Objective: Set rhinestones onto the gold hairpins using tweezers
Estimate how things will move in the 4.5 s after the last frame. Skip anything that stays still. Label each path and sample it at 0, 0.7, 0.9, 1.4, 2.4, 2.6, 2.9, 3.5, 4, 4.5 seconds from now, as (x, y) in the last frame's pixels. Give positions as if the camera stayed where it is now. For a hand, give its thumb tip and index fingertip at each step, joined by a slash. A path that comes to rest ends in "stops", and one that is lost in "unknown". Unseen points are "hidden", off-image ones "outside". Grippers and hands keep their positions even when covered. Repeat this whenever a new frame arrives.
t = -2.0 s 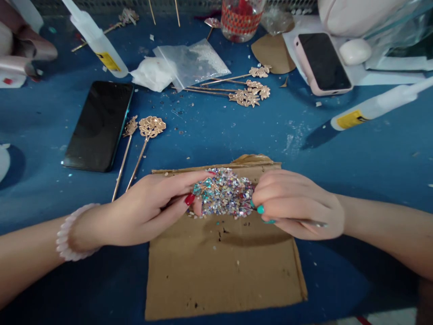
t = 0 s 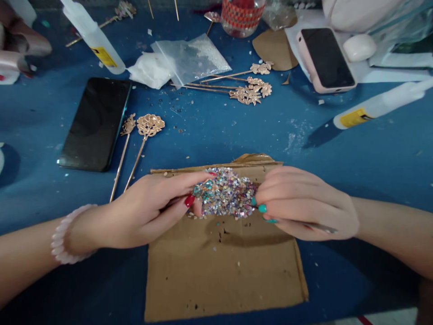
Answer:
metal tweezers: (298, 221) (291, 212) (291, 212) (298, 212) (290, 206) (286, 204) (283, 200) (289, 221) (272, 218) (266, 218)
right hand: (267, 209)/(267, 215) (271, 208)/(265, 211) (271, 207)/(264, 212) (272, 208)/(267, 212) (264, 204)/(259, 213) (262, 201)/(259, 211) (263, 199)/(259, 208) (258, 214)/(254, 224) (243, 202)/(238, 220) (241, 206)/(236, 222)

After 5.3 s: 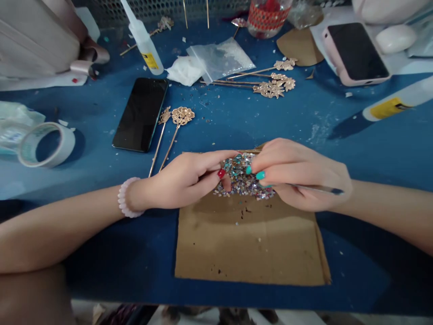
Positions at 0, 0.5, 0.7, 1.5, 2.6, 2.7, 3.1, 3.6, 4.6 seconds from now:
right hand: (266, 181)/(260, 188) (267, 176)/(258, 184) (264, 180)/(259, 186) (266, 178)/(261, 187) (269, 176)/(264, 185) stops

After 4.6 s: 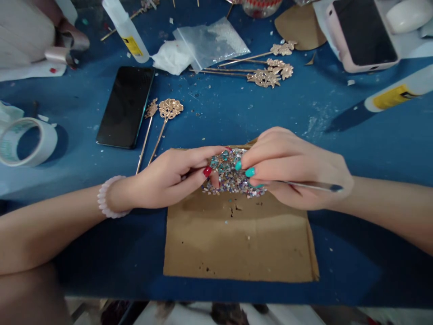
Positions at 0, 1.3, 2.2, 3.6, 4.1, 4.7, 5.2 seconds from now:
metal tweezers: (286, 182) (272, 195) (268, 190) (301, 200) (292, 200) (287, 201) (279, 202)
gold hairpin with turquoise rhinestones: (221, 162) (221, 163) (221, 163) (221, 166) (223, 167) (224, 172) (224, 173)
right hand: (257, 173)/(251, 182) (258, 188)/(249, 196) (257, 180)/(248, 191) (271, 192)/(263, 196) (272, 196)/(264, 206) (262, 196)/(256, 200) (254, 198)/(250, 201)

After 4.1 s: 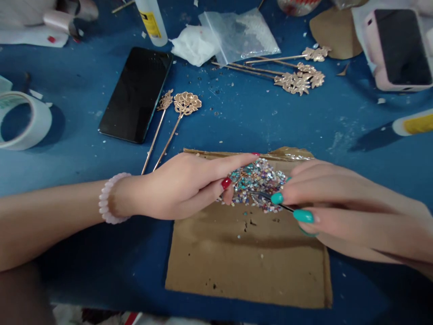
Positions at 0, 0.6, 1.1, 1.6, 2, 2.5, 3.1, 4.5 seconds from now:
metal tweezers: (342, 237) (332, 234) (324, 236) (321, 233) (322, 235) (321, 235) (325, 240) (345, 251)
left hand: (217, 181)/(257, 157) (222, 185)/(257, 164) (220, 185)/(254, 162) (220, 186)/(259, 165) (221, 186)/(256, 163) (220, 185)/(255, 163) (221, 186)/(257, 165) (219, 188)/(251, 164)
right hand: (313, 225)/(300, 235) (294, 221)/(288, 225) (288, 223)/(281, 225) (285, 226)/(278, 226) (286, 215)/(281, 220) (283, 215)/(279, 222) (289, 219)/(282, 229) (295, 220)/(296, 232)

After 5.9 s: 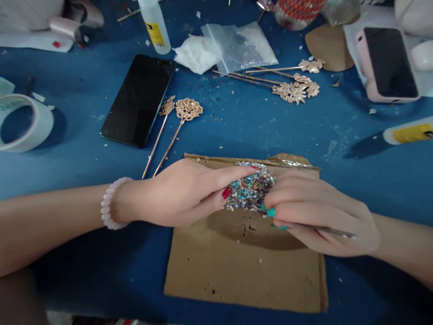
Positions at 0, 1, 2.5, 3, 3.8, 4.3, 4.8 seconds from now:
metal tweezers: (302, 225) (302, 230) (305, 210) (314, 207) (303, 196) (302, 218) (311, 200)
gold hairpin with turquoise rhinestones: (242, 187) (244, 186) (245, 182) (244, 180) stops
left hand: (220, 191)/(258, 171) (220, 192)/(256, 169) (220, 189)/(255, 164) (220, 188)/(255, 162) stops
right hand: (278, 215)/(277, 221) (276, 216)/(272, 222) (277, 199)/(271, 204) (279, 199)/(277, 201) (274, 195)/(269, 198) (276, 210)/(270, 214) (282, 197)/(273, 199)

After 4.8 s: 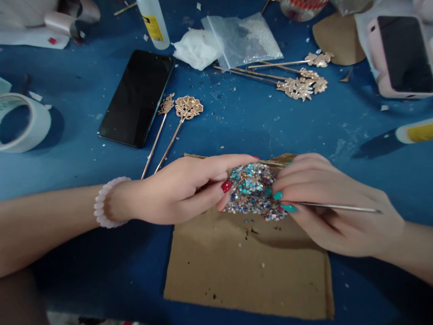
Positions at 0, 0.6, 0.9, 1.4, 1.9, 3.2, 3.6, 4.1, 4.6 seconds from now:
metal tweezers: (318, 205) (319, 198) (326, 212) (330, 199) (328, 205) (329, 207) stops
left hand: (222, 185)/(260, 161) (221, 185)/(258, 158) (223, 187)/(260, 161) (223, 187)/(257, 160) (222, 187)/(256, 159) (225, 190)/(267, 164) (222, 191)/(266, 162) (222, 190)/(269, 164) (222, 190)/(264, 163)

